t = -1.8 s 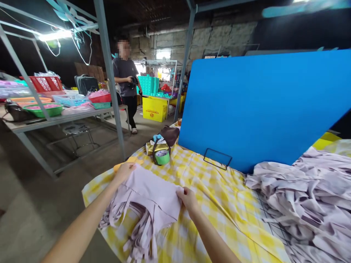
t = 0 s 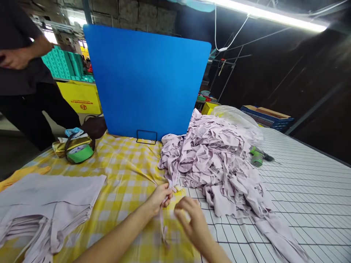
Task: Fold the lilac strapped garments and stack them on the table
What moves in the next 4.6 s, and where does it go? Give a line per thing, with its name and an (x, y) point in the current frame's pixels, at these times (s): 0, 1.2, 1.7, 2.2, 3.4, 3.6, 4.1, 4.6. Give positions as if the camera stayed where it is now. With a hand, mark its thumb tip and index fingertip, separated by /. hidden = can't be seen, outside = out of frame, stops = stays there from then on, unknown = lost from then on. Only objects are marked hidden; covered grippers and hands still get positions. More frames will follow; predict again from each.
lilac strapped garment: (173, 178) (217, 161) (195, 180) (173, 226) (146, 216) (146, 215) (140, 205) (134, 204)
left hand: (176, 190)/(172, 191) (185, 195)/(186, 184) (178, 195)/(179, 186) unknown
right hand: (176, 207)/(176, 212) (250, 134)/(251, 135) (197, 170)/(200, 178) (188, 167)/(190, 171) (171, 229)/(167, 239) (179, 224)/(174, 232) (162, 225)/(156, 221) (147, 226)/(147, 219)

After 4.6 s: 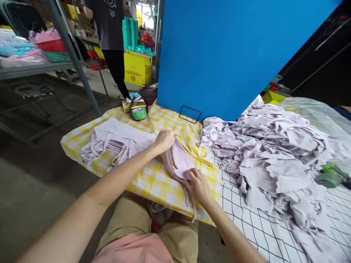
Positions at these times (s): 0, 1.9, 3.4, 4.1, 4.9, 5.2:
lilac strapped garment: (178, 161) (212, 193) (179, 167) (179, 168) (182, 167) (183, 167)
left hand: (173, 136)/(178, 136) (160, 139)/(156, 143) (198, 183)/(202, 172) (197, 181)/(201, 171) (227, 227)/(221, 242) (226, 221)/(224, 229)
right hand: (184, 179)/(185, 176) (261, 171)/(258, 166) (189, 221)/(184, 223) outside (235, 229)/(229, 217) (224, 221)/(217, 216)

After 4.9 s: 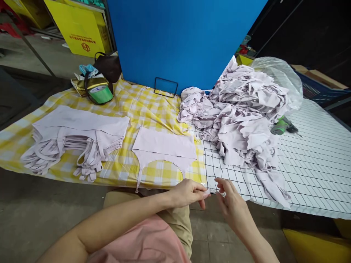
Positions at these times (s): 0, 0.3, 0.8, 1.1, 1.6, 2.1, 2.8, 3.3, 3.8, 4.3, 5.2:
left hand: (212, 194)/(209, 206) (212, 189)/(210, 195) (196, 174)/(195, 176) (178, 158)/(178, 155) (178, 151)/(179, 152) (179, 150)/(179, 152) (179, 151)/(178, 152) (179, 158)/(179, 153) (177, 153)/(179, 154) (183, 159)/(184, 147) (150, 152)/(155, 140)
right hand: (219, 191)/(213, 182) (209, 187)/(203, 185) (201, 176)/(195, 172) (195, 164)/(191, 163) (188, 154)/(183, 152) (187, 152)/(181, 151) (181, 149)/(179, 150) (187, 166)/(186, 162) (178, 185)/(180, 190) (188, 194)/(191, 181) (149, 196)/(147, 190)

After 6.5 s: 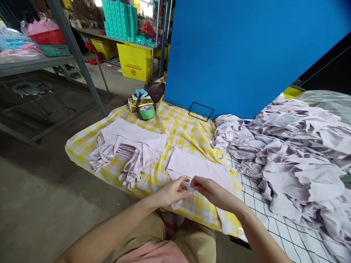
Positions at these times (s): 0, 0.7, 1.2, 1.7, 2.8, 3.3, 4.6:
left hand: (193, 194)/(193, 185) (191, 180)/(190, 183) (187, 173)/(188, 174) (190, 170)/(190, 171) (189, 170)/(190, 172) (188, 171)/(187, 173) unknown
right hand: (197, 186)/(192, 190) (197, 182)/(192, 186) (196, 174)/(195, 178) (198, 180)/(192, 174) (196, 173)/(191, 174) (193, 171)/(188, 171) (180, 230)/(171, 223)

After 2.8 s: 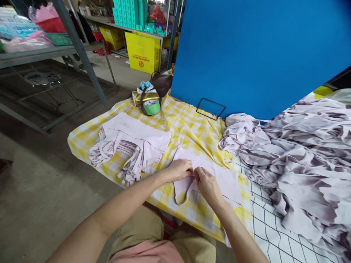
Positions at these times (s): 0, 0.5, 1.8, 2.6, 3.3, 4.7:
lilac strapped garment: (206, 175) (206, 176) hidden (203, 176) (201, 175) (198, 159)
right hand: (200, 176)/(195, 178) (197, 175)/(191, 174) (179, 238)/(169, 229) (180, 226)/(180, 230) (236, 177)/(239, 180) (224, 172)/(219, 173)

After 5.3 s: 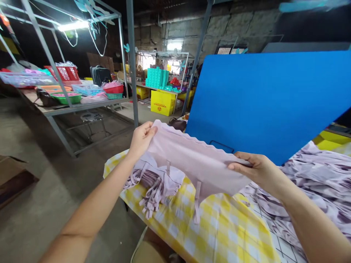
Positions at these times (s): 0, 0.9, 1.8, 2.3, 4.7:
lilac strapped garment: (196, 162) (160, 173) (154, 166) stops
lilac strapped garment: hidden hidden hidden outside (211, 260)
left hand: (159, 128)/(158, 132) (145, 148)/(145, 151) unknown
right hand: (225, 163)/(229, 163) (179, 171)/(181, 175) (201, 181)/(203, 177) outside (235, 259)/(236, 258)

